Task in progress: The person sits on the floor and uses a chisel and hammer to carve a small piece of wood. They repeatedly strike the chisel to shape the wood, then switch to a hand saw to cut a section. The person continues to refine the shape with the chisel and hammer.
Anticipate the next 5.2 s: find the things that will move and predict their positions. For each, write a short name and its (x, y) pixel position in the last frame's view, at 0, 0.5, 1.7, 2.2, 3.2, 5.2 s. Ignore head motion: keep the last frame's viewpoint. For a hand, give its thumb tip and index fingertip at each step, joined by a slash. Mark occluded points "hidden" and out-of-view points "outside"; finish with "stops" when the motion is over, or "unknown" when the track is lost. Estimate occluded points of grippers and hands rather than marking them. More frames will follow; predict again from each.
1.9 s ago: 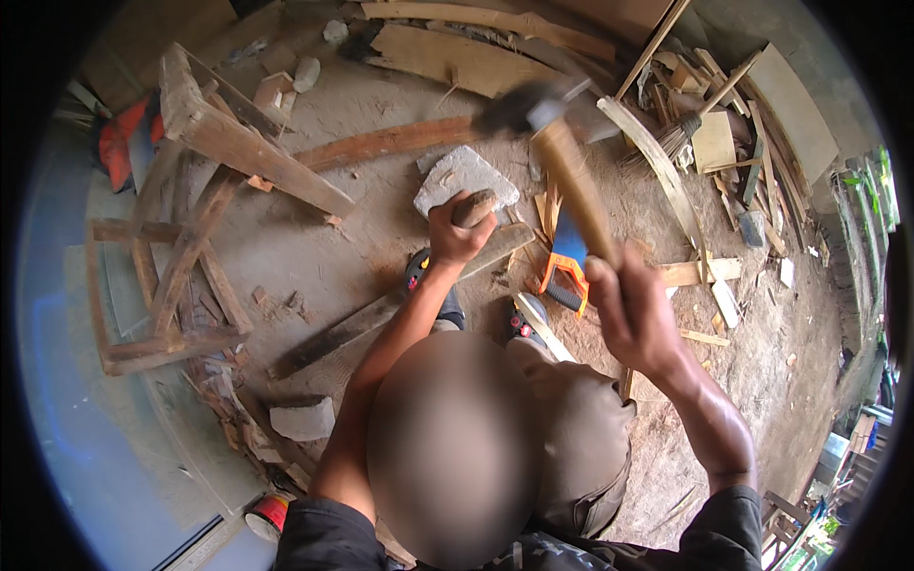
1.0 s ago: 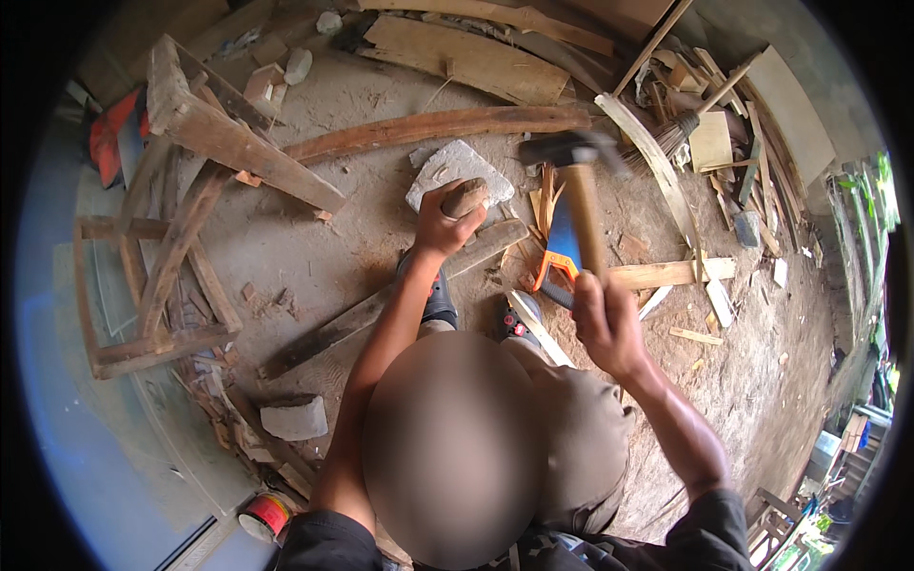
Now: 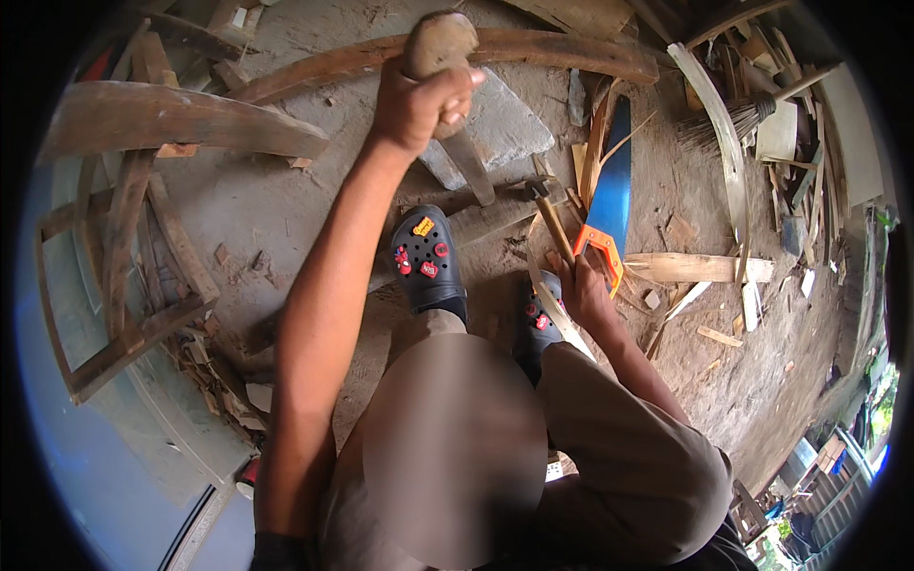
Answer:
claw hammer with wooden handle: (556, 228) (556, 234) (549, 237) (552, 234) (552, 236) (554, 248)
machete with wooden handle: (451, 126) (498, 223) (463, 235) (359, 260) (528, 139) (502, 172)
left hand: (481, 77)/(462, 86) (527, 237)/(513, 228) (479, 263)/(462, 260) (298, 288)/(299, 282) (568, 176)/(533, 158) (414, 199)/(504, 157)

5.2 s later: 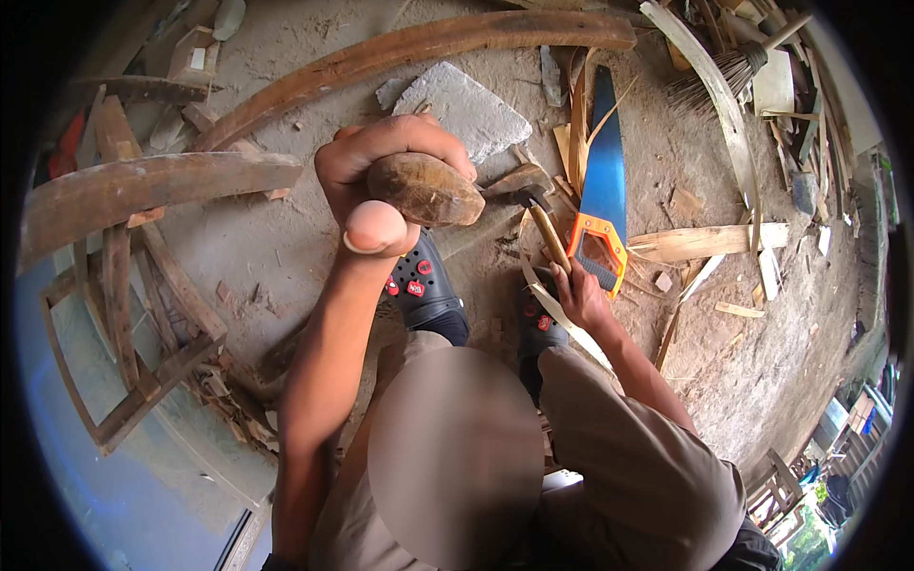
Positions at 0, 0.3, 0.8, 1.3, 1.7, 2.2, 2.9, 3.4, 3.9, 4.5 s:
claw hammer with wooden handle: (550, 237) (549, 233) (618, 233) (591, 238) (598, 235) (594, 239) stops
machete with wooden handle: (431, 191) (425, 186) (361, 189) (396, 173) (407, 151) (382, 174) (381, 184) stops
left hand: (312, 263)/(447, 165) (295, 254)/(446, 167) (178, 275)/(304, 178) (257, 145)/(349, 75) (422, 163)/(410, 90) (454, 128)/(424, 112) (446, 134)/(412, 120) (442, 133)/(408, 119) (440, 140)/(414, 124) (441, 139)/(417, 123)
right hand: (557, 267)/(563, 266) (556, 264)/(562, 266) (603, 268)/(602, 276) (584, 275)/(589, 287) (586, 273)/(589, 285) (584, 275)/(587, 288) stops

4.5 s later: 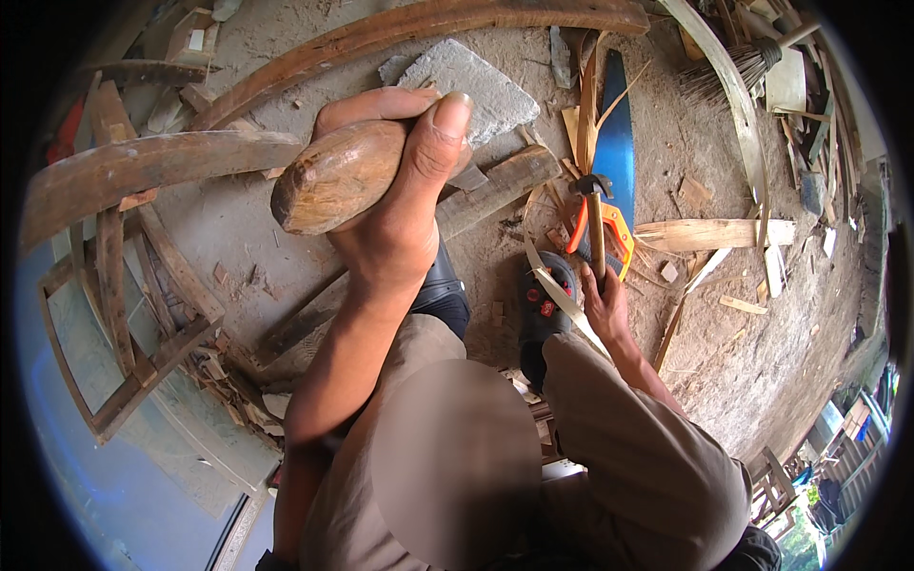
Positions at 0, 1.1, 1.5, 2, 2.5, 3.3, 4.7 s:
claw hammer with wooden handle: (596, 230) (748, 205) (815, 370) (688, 262) (782, 242) (655, 231) (782, 188)
machete with wooden handle: (380, 168) (489, 144) (501, 166) (488, 168) (471, 166) (450, 157) (423, 157)
left hand: (444, 116)/(418, 99) (577, 128)/(550, 126) (581, 151)/(557, 147) (569, 151)/(545, 145) (545, 141)/(519, 141) (517, 131)/(495, 119) (483, 135)/(471, 144)
right hand: (584, 267)/(589, 283) (709, 316)/(670, 297) (702, 494)/(714, 421) (671, 423)/(689, 389) (689, 417)/(694, 377) (662, 405)/(684, 378) (739, 301)/(701, 324)

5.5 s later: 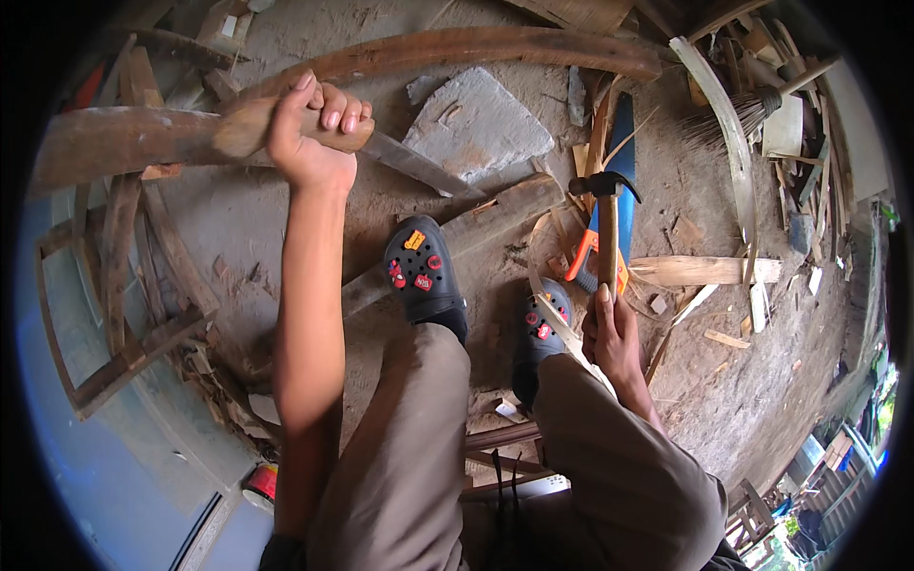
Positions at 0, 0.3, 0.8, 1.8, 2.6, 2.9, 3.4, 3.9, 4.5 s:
claw hammer with wooden handle: (608, 240) (603, 244) (600, 243) (598, 245) (595, 244) (596, 243) (595, 243) (723, 251) (635, 296)
machete with wooden handle: (364, 141) (388, 169) (386, 178) (391, 188) (399, 206) (402, 205) (403, 205) (479, 190) (518, 205)
left hand: (303, 86)/(311, 109) (364, 119)/(372, 143) (408, 140)/(412, 155) (419, 146)/(420, 164) (452, 150)/(447, 170) (461, 153)/(454, 173) (458, 156)/(456, 173) (547, 167)/(529, 179) (592, 193)/(568, 199)
right hand: (605, 287)/(594, 314) (601, 287)/(591, 315) (598, 288)/(585, 313) (598, 288)/(586, 316) (595, 287)/(583, 314) (597, 287)/(584, 316) (596, 288)/(583, 316) (681, 364)/(653, 362) (646, 419)/(672, 374)

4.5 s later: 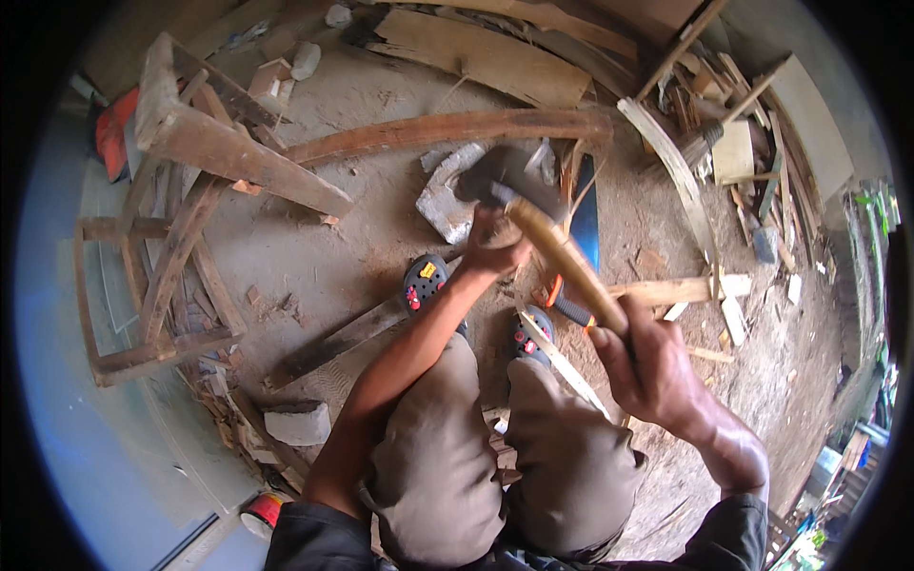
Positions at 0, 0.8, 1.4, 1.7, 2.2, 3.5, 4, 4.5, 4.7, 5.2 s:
claw hammer with wooden handle: (560, 254) (547, 229) (551, 205) (594, 207) (555, 293) (553, 285) stops
machete with wooden handle: (497, 228) (465, 209) (464, 206) (454, 194) (394, 215) (417, 212) (418, 212) (420, 212) (421, 213) hidden
left hand: (542, 215)/(529, 223) (510, 195)/(501, 203) (503, 189)/(494, 198) (474, 165)/(465, 175) (349, 171)/(351, 185) (420, 187)/(421, 198) stops
right hand: (586, 333)/(602, 307) (579, 313)/(596, 312) (571, 301)/(588, 294) (592, 276)/(592, 287) (560, 326)/(560, 350) (558, 316)/(555, 340) stops

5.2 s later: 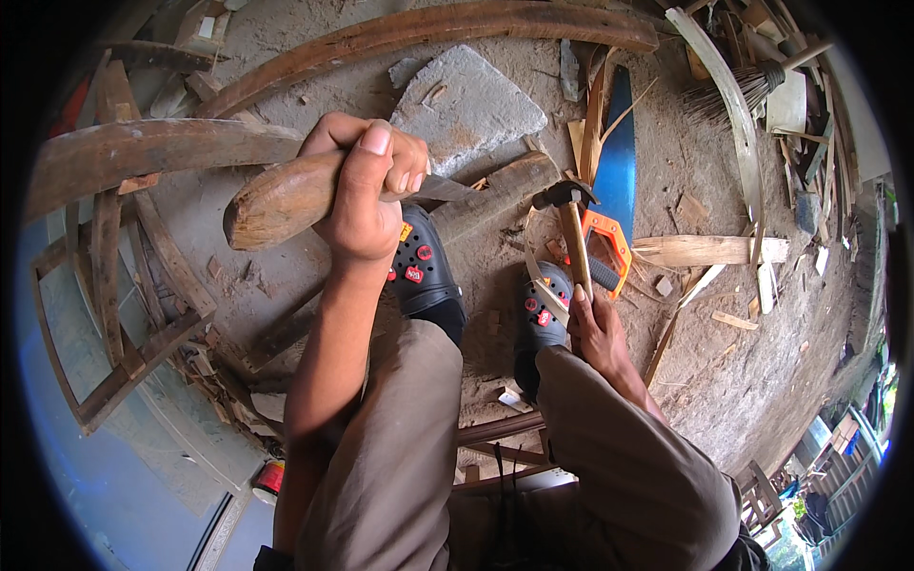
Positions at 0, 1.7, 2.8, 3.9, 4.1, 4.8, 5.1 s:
claw hammer with wooden handle: (576, 244) (585, 317) (602, 254) (657, 259) (770, 256) (757, 221) (640, 211)
machete with wooden handle: hidden (519, 178) (377, 133) (520, 158) (513, 153) (484, 144) (472, 144)
right hand: (581, 288)/(574, 314) (637, 433)/(654, 396) (604, 314)/(611, 325) (701, 394)/(715, 360) (694, 386)/(696, 340) (677, 353)/(680, 336) (675, 352)/(676, 341)

